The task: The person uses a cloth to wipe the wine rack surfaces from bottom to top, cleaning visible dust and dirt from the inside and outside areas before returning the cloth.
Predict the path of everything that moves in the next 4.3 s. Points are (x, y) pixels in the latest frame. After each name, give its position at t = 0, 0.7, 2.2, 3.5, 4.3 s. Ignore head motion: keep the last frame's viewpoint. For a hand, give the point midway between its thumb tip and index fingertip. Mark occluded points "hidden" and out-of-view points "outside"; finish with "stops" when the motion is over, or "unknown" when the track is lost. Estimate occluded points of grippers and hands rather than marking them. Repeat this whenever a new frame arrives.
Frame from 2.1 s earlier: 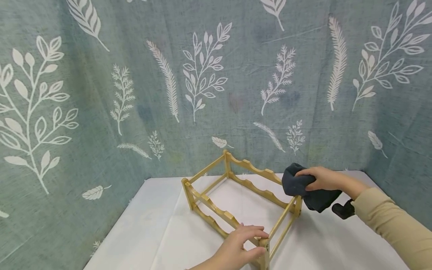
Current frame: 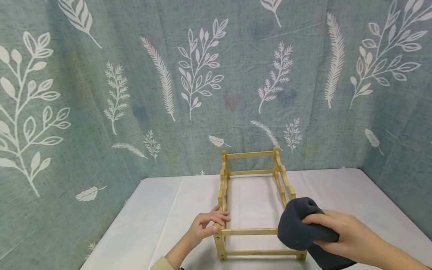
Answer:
dark gray cloth: (311, 230) (234, 259) (246, 260) hidden (232, 244)
right hand: (297, 234) outside outside unknown

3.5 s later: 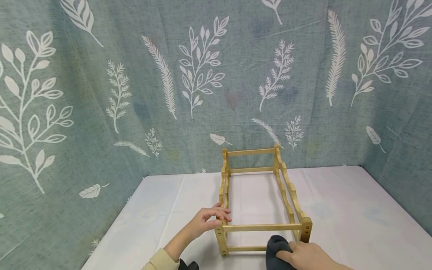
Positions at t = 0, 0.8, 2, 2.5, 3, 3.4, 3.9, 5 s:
dark gray cloth: hidden (233, 240) (290, 239) (279, 248) (303, 237) (310, 253) (312, 249) (318, 236)

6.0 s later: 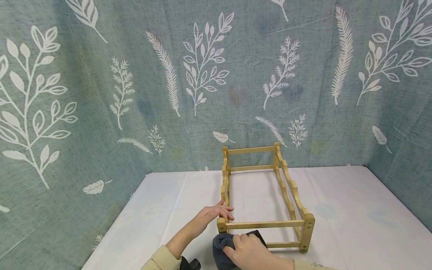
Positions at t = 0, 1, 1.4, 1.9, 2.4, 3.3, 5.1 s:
wooden wine rack: (260, 197) (259, 197) (259, 198) (260, 198) (259, 198) (272, 211) (270, 211)
dark gray cloth: (229, 251) (232, 255) (229, 245) (252, 233) (300, 232) (290, 174) (252, 179)
left hand: (215, 213) (214, 213) (215, 213) (217, 217) (220, 224) (227, 241) (231, 245)
right hand: (220, 250) (226, 259) (224, 244) (247, 231) (296, 233) (275, 164) (244, 178)

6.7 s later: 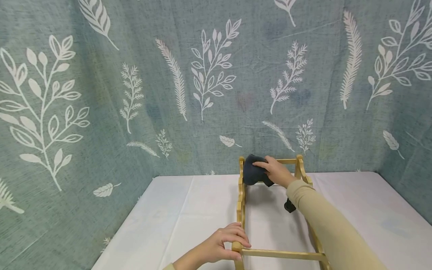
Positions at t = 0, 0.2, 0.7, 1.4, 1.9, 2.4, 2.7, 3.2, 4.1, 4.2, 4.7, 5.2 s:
dark gray cloth: (256, 170) (261, 164) (253, 168) (258, 171) (287, 172) (265, 172) (259, 173) (278, 168) (319, 158) (324, 157) (307, 164) (306, 166)
left hand: (239, 251) (238, 251) (238, 251) (238, 252) (238, 252) (238, 253) (238, 253) (239, 253) (239, 253) (239, 253) (240, 253) (228, 238)
right hand: (252, 167) (255, 160) (243, 162) (247, 161) (273, 159) (253, 161) (247, 163) unknown

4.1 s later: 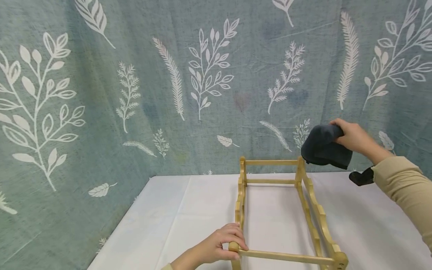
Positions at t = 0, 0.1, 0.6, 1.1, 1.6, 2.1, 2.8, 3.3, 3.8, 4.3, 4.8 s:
wooden wine rack: (279, 218) (279, 217) (279, 217) (273, 213) (251, 206) (250, 206) (260, 209) (268, 206) (268, 205) (267, 203) (266, 198)
dark gray cloth: (316, 158) (321, 157) (304, 164) (303, 166) (306, 173) (312, 185) (328, 201) (339, 214) (340, 220) (336, 220) (328, 220)
left hand: (236, 253) (236, 253) (236, 253) (225, 239) (195, 206) (187, 195) (194, 184) (203, 172) (212, 201) (212, 215) (206, 204)

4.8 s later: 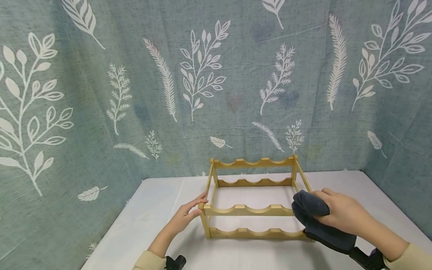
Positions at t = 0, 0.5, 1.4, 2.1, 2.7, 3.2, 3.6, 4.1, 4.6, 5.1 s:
dark gray cloth: (319, 219) (274, 245) (222, 249) (223, 250) (233, 252) (239, 254) (222, 251) (266, 250) (315, 251) (266, 249)
right hand: (303, 208) (257, 234) (207, 244) (217, 248) (227, 243) (235, 250) (218, 246) (263, 248) (314, 249) (263, 245)

